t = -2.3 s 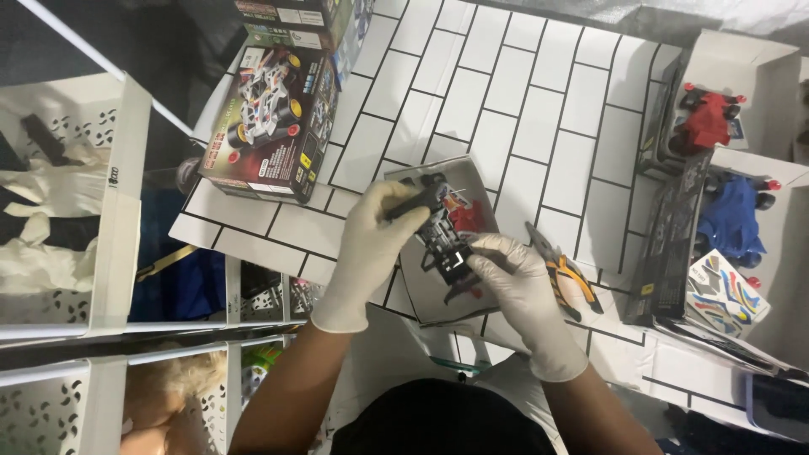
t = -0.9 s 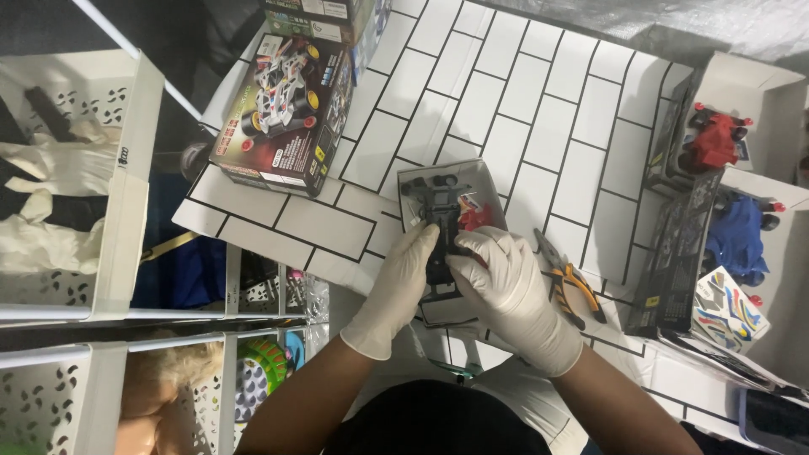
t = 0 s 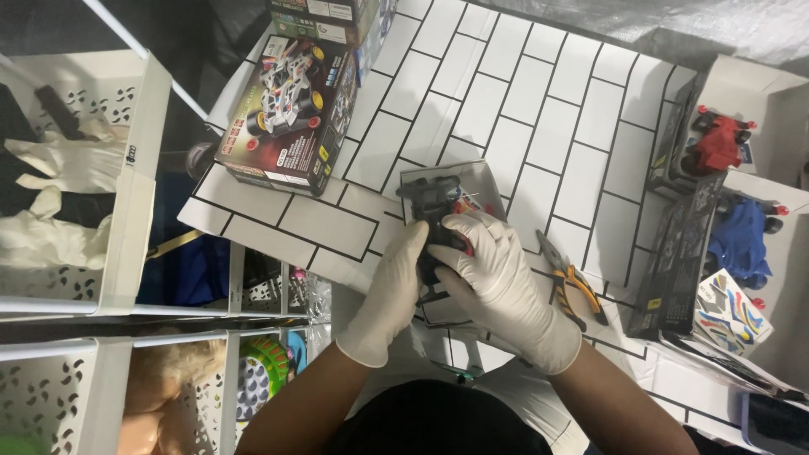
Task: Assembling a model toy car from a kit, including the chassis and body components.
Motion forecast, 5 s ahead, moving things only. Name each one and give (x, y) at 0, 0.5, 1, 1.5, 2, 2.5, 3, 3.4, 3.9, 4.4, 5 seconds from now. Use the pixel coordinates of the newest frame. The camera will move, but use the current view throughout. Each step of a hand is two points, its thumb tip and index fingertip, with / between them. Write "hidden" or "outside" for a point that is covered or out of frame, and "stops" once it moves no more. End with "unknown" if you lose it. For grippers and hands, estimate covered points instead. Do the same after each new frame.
black toy car chassis: (437, 238) (436, 239) (438, 236) (448, 228) (441, 229) (449, 229) (462, 243) (462, 243) (462, 243) (462, 243) (491, 225)
cardboard kit tray with red car parts: (453, 243) (453, 243) (453, 243) (453, 243) (453, 243) (453, 243) (474, 237) (485, 236) (516, 230) (525, 225) (517, 216)
left hand: (430, 256)/(418, 222) (434, 222)/(423, 207) (442, 212)/(436, 196) (447, 216)/(448, 185) (447, 202)/(442, 184) (435, 247)/(424, 214) (434, 242)/(432, 197) (437, 245)/(429, 227) (466, 239)/(463, 222) (466, 222)/(466, 220) (457, 211)/(456, 205)
right hand: (437, 262)/(432, 248) (444, 257)/(438, 258) (447, 253)/(441, 260) (457, 248)/(455, 257) (468, 254)/(465, 264) (530, 239)/(531, 219) (516, 250)/(524, 254) (531, 255)/(541, 255) (566, 243)/(576, 244) (581, 238)/(588, 238) (573, 231)/(576, 227)

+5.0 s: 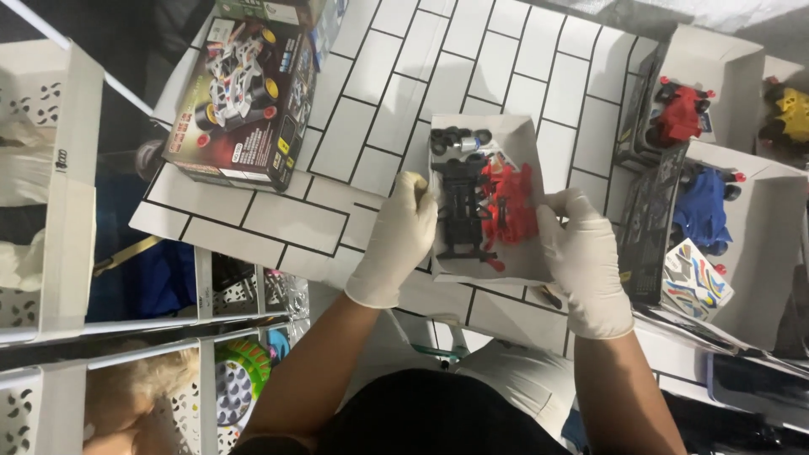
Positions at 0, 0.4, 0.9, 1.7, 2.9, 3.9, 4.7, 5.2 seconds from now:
black toy car chassis: (461, 211) (355, 199) (405, 210) (393, 183) hidden hidden hidden hidden
cardboard kit tray with red car parts: (487, 200) (376, 190) (425, 201) (414, 207) hidden hidden hidden hidden
box lid with blue car artwork: hidden (485, 197) (539, 160) (456, 163) (432, 202) (445, 200) stops
left hand: (425, 199)/(424, 193) (324, 193)/(315, 171) (391, 204)/(380, 178) (451, 235)/(443, 194) (389, 268)/(380, 237) (410, 279)/(409, 247) (453, 289)/(425, 216) (446, 277)/(428, 227)
right hand: (543, 212)/(545, 207) (446, 265)/(444, 204) (597, 235)/(600, 216) (524, 215)/(517, 230) (478, 268)/(477, 258) (480, 277)/(483, 260) (470, 273)/(496, 236) (488, 263)/(490, 245)

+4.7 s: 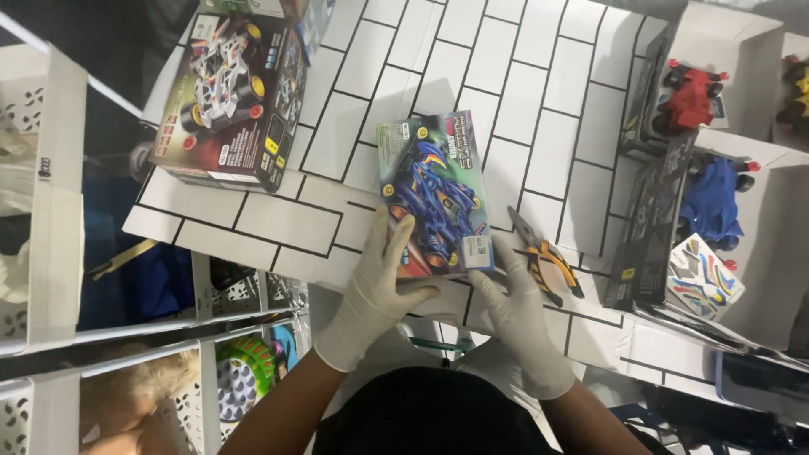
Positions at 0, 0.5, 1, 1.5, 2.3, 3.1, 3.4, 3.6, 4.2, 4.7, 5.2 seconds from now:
box lid with blue car artwork: (435, 193) (435, 195) (431, 192) (429, 189) (422, 194) (213, 108) (197, 88) (191, 82) (206, 89) stops
cardboard kit tray with sticker sheet: (723, 236) (723, 236) (723, 236) (723, 236) (723, 236) (723, 236) (723, 236) (723, 236) (723, 236) (719, 231) (703, 209)
blue toy car body: (712, 201) (712, 201) (712, 201) (712, 201) (712, 201) (712, 201) (712, 201) (712, 201) (712, 201) (712, 201) (674, 159)
black toy car chassis with motor: hidden hidden hidden hidden hidden hidden hidden hidden hidden (709, 201) (678, 164)
left hand: (447, 290)/(415, 216) (440, 277)/(420, 227) (436, 272)/(416, 222) (454, 263)/(487, 225) (432, 269)/(391, 188) (183, 177)/(142, 142) (148, 139)/(125, 112) (146, 134)/(131, 107) (309, 188)/(287, 162) (687, 244)/(644, 232) (607, 232)/(618, 197)
right hand: (463, 274)/(491, 234) (482, 262)/(486, 243) (490, 273)/(504, 237) (487, 271)/(487, 260) (449, 244)/(465, 198) (285, 206)/(299, 144) (249, 176)/(259, 115) (245, 170)/(256, 114) (425, 258)/(418, 238) (653, 302)/(674, 281) (631, 273)/(594, 276)

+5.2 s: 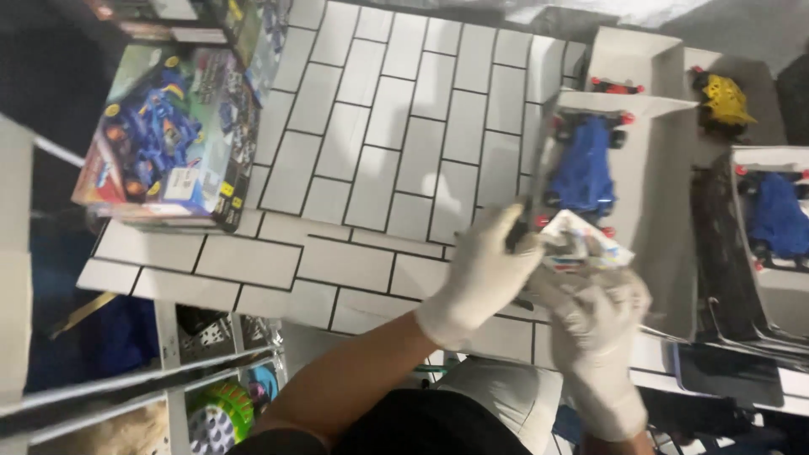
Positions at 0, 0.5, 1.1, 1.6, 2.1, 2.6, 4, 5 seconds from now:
cardboard kit tray with sticker sheet: (613, 209) (366, 248) (335, 252) (373, 253) (365, 254) stops
blue toy car body: (583, 166) (348, 232) (324, 229) (358, 234) (357, 226) (361, 222) (358, 260) (336, 210)
black toy car chassis with motor: (583, 171) (348, 235) (324, 232) (358, 237) (357, 228) (362, 226) (358, 257) (335, 212)
left hand: (532, 237)/(539, 204) (332, 290)/(334, 275) (285, 289)/(290, 264) (342, 291)/(325, 258) (373, 255)/(341, 228) (380, 252)/(335, 203) (375, 296)/(345, 239) (352, 212)/(334, 194)
right hand: (567, 274)/(530, 280) (368, 336)/(348, 323) (433, 282)/(423, 245) (440, 279)/(444, 250) (391, 278)/(397, 265) (401, 276)/(403, 265) (400, 211)/(403, 211) (403, 265)/(404, 261)

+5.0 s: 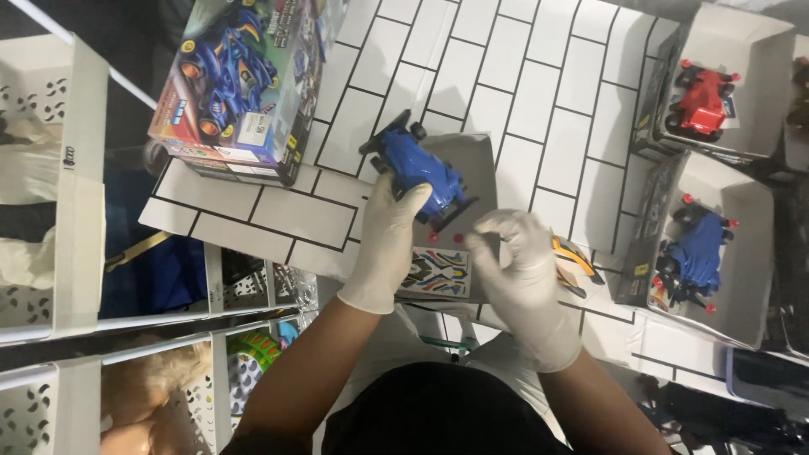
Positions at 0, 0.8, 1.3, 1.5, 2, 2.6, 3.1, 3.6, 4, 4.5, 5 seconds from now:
blue toy car body: (420, 171) (420, 173) (413, 180) (415, 182) (415, 180) (395, 174) (433, 199) (455, 214) (453, 215) stops
black toy car chassis with motor: (418, 173) (418, 176) (412, 183) (413, 185) (414, 183) (392, 177) (429, 199) (407, 204) (434, 235) (435, 264) (434, 264)
small black toy wheel: hidden hidden hidden hidden hidden hidden hidden hidden (458, 190) (504, 210) (488, 215)
left hand: (437, 175)/(412, 155) (444, 180)/(398, 148) (439, 188)/(401, 157) (440, 189)/(399, 157) (442, 190)/(403, 157) (419, 174)/(385, 150) (441, 192)/(430, 170) (399, 179)/(392, 169) (444, 231)/(427, 188) (436, 234)/(427, 222) (423, 247)/(422, 224)
right hand: (474, 235)/(478, 231) (447, 233)/(455, 227) (460, 221)/(463, 209) (463, 221)/(464, 209) (456, 215)/(461, 209) (459, 219)/(466, 220) (430, 244)/(453, 201) (453, 242)/(473, 207) (446, 206)/(456, 188) (491, 218)/(486, 197) (481, 225)/(467, 216)

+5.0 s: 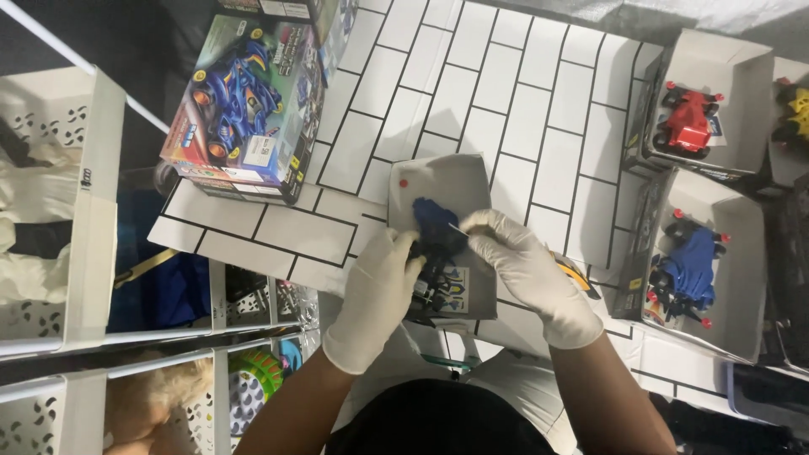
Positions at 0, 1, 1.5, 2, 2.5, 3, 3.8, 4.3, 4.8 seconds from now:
blue toy car body: (439, 226) (439, 226) (439, 226) (439, 226) (439, 226) (439, 226) (439, 226) (439, 226) (418, 224)
thin metal axle: (458, 230) (452, 186) (456, 188) (444, 186) (429, 188) (453, 191) (451, 188) hidden hidden
small black toy wheel: (480, 230) hidden hidden (461, 195) (527, 175) (458, 197) hidden hidden (411, 187)
left hand: (419, 261)/(418, 239) (454, 200)/(450, 182) (463, 203)/(458, 178) (454, 215)/(443, 163) (422, 189)/(420, 188) (462, 208)/(460, 177) (452, 202)/(450, 181) (443, 202)/(442, 175) (431, 263)/(415, 252)
right hand: (474, 240)/(460, 231) (444, 190)/(455, 185) (444, 191)/(451, 182) (449, 207)/(445, 182) (507, 179)/(500, 168) (450, 201)/(449, 182) (447, 198)/(452, 186) (447, 191)/(443, 183) (436, 243)/(441, 232)

